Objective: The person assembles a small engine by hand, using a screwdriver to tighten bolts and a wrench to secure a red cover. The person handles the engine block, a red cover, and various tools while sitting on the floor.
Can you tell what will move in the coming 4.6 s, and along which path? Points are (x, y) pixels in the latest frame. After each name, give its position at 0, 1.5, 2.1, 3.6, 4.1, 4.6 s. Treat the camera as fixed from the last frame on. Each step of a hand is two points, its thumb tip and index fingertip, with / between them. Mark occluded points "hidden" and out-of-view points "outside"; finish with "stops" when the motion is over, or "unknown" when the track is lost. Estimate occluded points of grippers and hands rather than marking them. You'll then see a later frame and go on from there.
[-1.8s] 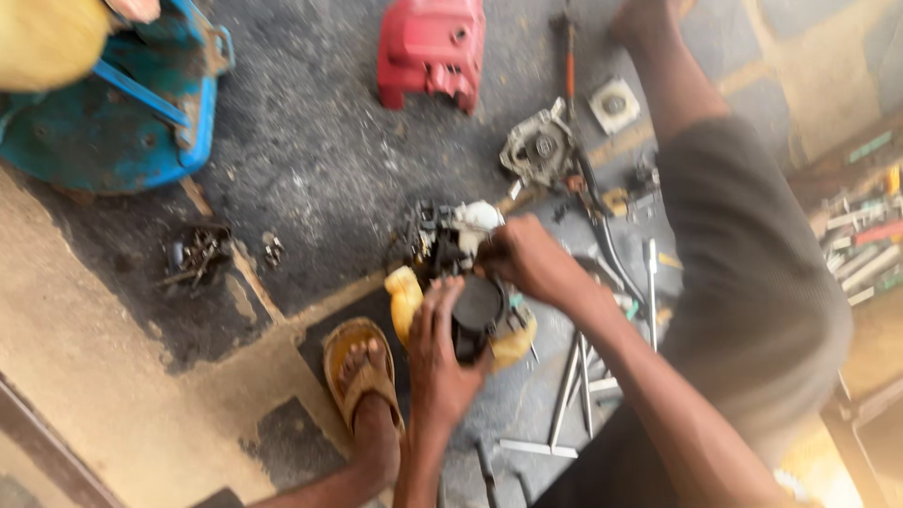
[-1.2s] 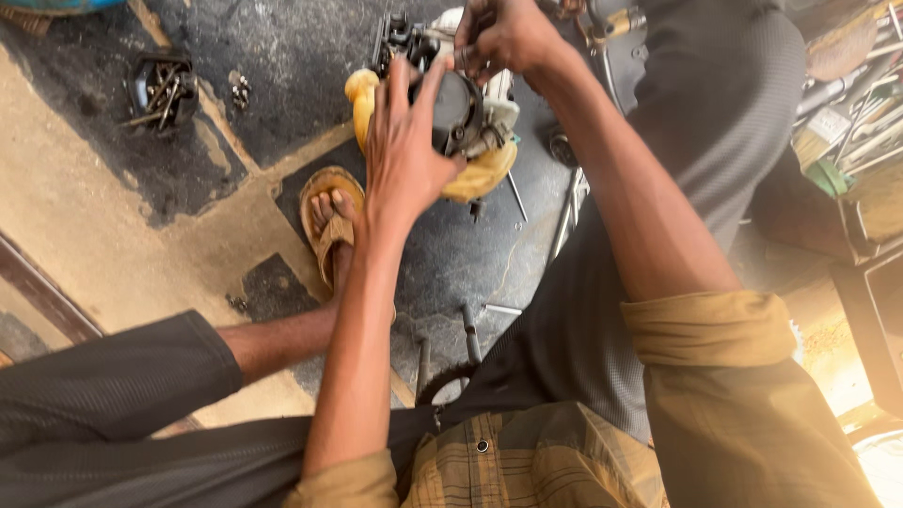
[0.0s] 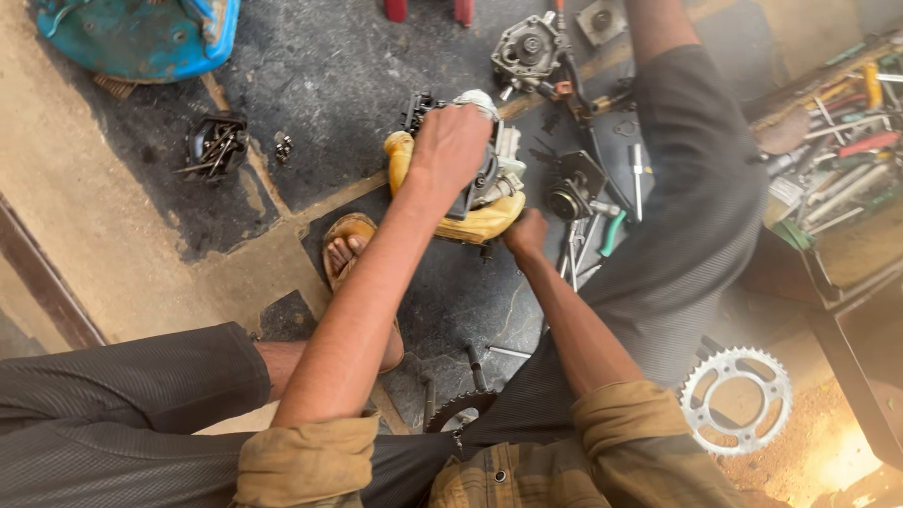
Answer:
small engine with yellow fuel tank: (457, 172) (446, 164) (444, 159) (449, 171) stops
green T-handle screwdriver: hidden hidden hidden (546, 208) (542, 109) (527, 105)
left hand: (473, 124)/(472, 131) (460, 125)/(464, 130) (470, 114)/(468, 127) (455, 156)/(457, 145) (469, 151)/(459, 138) (470, 153)/(460, 134)
right hand: (491, 208)/(503, 205) (459, 176)/(453, 158) (449, 188)/(438, 174) (541, 232)/(532, 203) (522, 131)/(540, 76) (513, 127)/(530, 74)

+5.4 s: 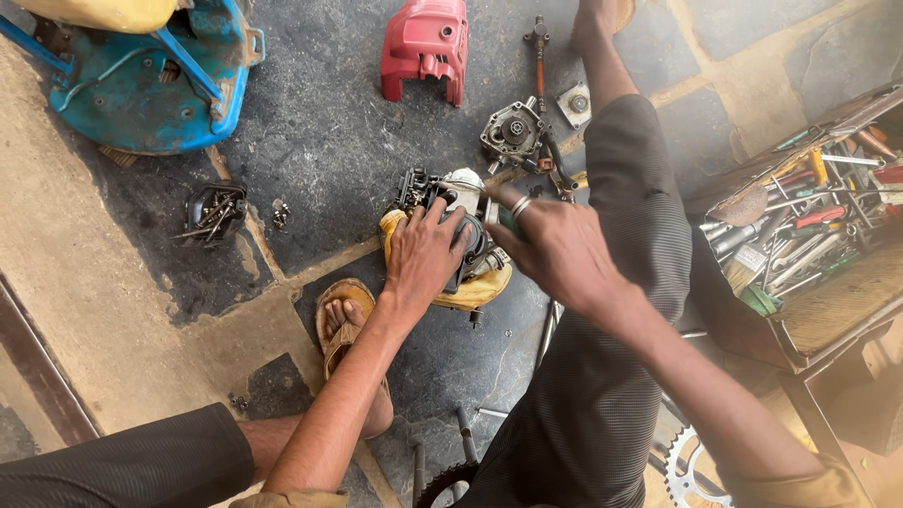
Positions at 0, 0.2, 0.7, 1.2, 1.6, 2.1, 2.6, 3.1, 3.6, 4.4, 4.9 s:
green T-handle screwdriver: (492, 214) (485, 231) (507, 228) (500, 224) (503, 241) (506, 231) (510, 220) (500, 232) (495, 228) (499, 237) (497, 219)
left hand: (469, 229)/(460, 211) (469, 234)/(460, 215) (468, 266)/(458, 203) (481, 270)/(460, 211) (475, 264)/(456, 212) (475, 264)/(459, 208) (471, 286)/(457, 203) (482, 282)/(455, 207) (483, 278)/(458, 204) (481, 279)/(460, 207) (476, 277)/(455, 206)
right hand: (487, 230)/(492, 202) (482, 230)/(483, 216) (500, 223)/(488, 198) (491, 241)/(481, 201) (484, 205)/(484, 197) (481, 196)/(476, 182) (527, 254)/(476, 218) (489, 232)/(474, 210) (479, 230)/(467, 205) (486, 218)/(482, 206) (482, 221)/(473, 193)

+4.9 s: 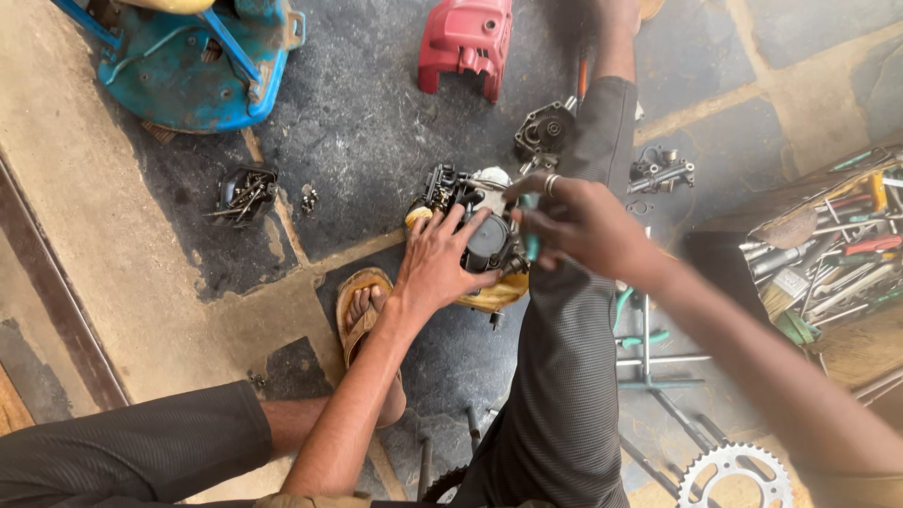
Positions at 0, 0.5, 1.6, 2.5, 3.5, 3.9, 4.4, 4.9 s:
green T-handle screwdriver: (528, 230) (528, 258) (524, 230) (529, 227) hidden hidden hidden hidden
left hand: (499, 283)/(483, 209) (504, 285)/(490, 210) (505, 283)/(490, 209) (503, 281)/(486, 209) (522, 276)/(484, 234) (524, 289)/(512, 224) (514, 288)/(520, 235) (521, 288)/(527, 236)
right hand: (512, 231)/(504, 201) (514, 225)/(510, 200) (513, 227)/(512, 209) (532, 257)/(503, 216) (480, 230)/(473, 239) (518, 218)/(514, 209) (517, 348)/(510, 307) (523, 296)/(524, 284)

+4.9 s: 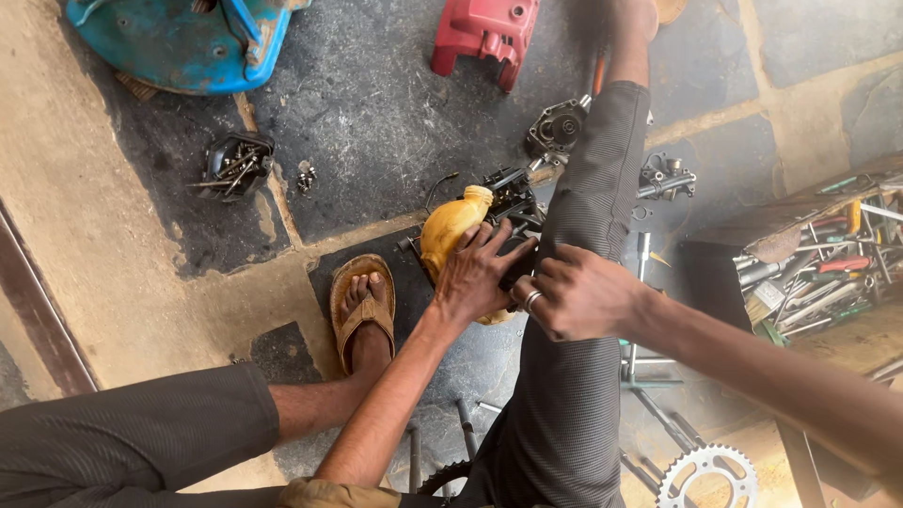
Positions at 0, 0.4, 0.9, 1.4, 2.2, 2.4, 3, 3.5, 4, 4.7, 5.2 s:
green T-handle screwdriver: hidden hidden hidden (562, 247) (565, 226) (563, 225) (559, 238) (597, 231) (591, 246) (603, 241) (579, 216)
left hand: (523, 288)/(535, 236) (532, 294)/(537, 239) (530, 287)/(535, 230) (540, 287)/(534, 223) (518, 289)/(520, 232) (518, 290)/(520, 233) (525, 274)/(515, 232) (530, 249)/(529, 233) stops
right hand: (532, 298)/(535, 286) (544, 298)/(539, 281) (548, 286)/(542, 276) (613, 260)/(595, 239) (588, 267)/(577, 240) (581, 267)/(572, 240) (551, 253)/(531, 227) (579, 222)/(580, 204) (574, 252)/(574, 208) (588, 258)/(597, 221) (580, 235)/(599, 239)

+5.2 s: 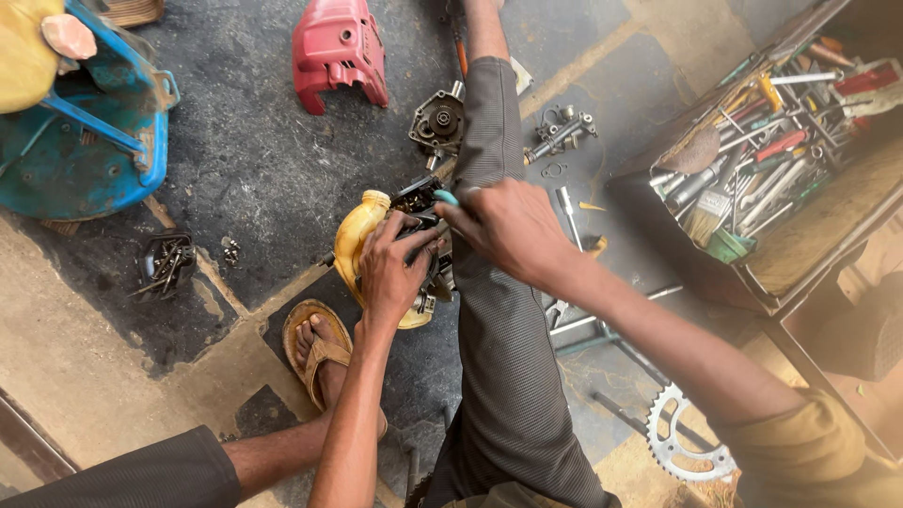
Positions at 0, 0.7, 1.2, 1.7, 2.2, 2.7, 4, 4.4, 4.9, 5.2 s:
green T-handle screwdriver: (446, 202) (458, 234) (458, 199) (455, 222) (456, 217) (451, 229) (468, 241) (465, 216) (464, 223) (460, 229)
right hand: (451, 218)/(477, 215) (462, 228)/(469, 207) (465, 216)/(494, 219) (453, 206)/(468, 200) (467, 242)/(466, 224) (458, 239)/(473, 230) (475, 228)/(495, 233) (477, 241)/(499, 244) (479, 249)/(507, 248) (501, 246)/(437, 228)

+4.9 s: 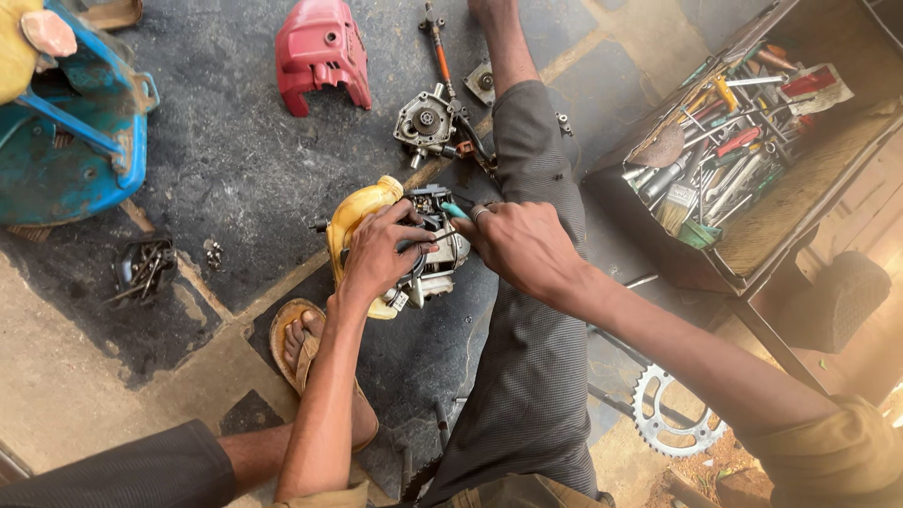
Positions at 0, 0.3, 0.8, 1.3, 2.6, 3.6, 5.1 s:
small engine with yellow fuel tank: (397, 246) (395, 245) (391, 244) (393, 246) (401, 265) (408, 269) (404, 250)
green T-handle screwdriver: (454, 213) (451, 217) (458, 246) (448, 255) (449, 320) (440, 320) (453, 241)
left hand: (434, 254)/(432, 240) (431, 253)/(431, 239) (440, 259)/(428, 227) (431, 278)/(412, 221) (436, 300)/(444, 273) (432, 306)/(445, 281) (443, 285)/(422, 224)
right hand: (470, 237)/(496, 237) (490, 233)/(429, 215) (479, 239)/(446, 217) (460, 254)/(454, 232) (424, 363)/(420, 374) (417, 347)/(414, 368) (426, 243)/(437, 231)

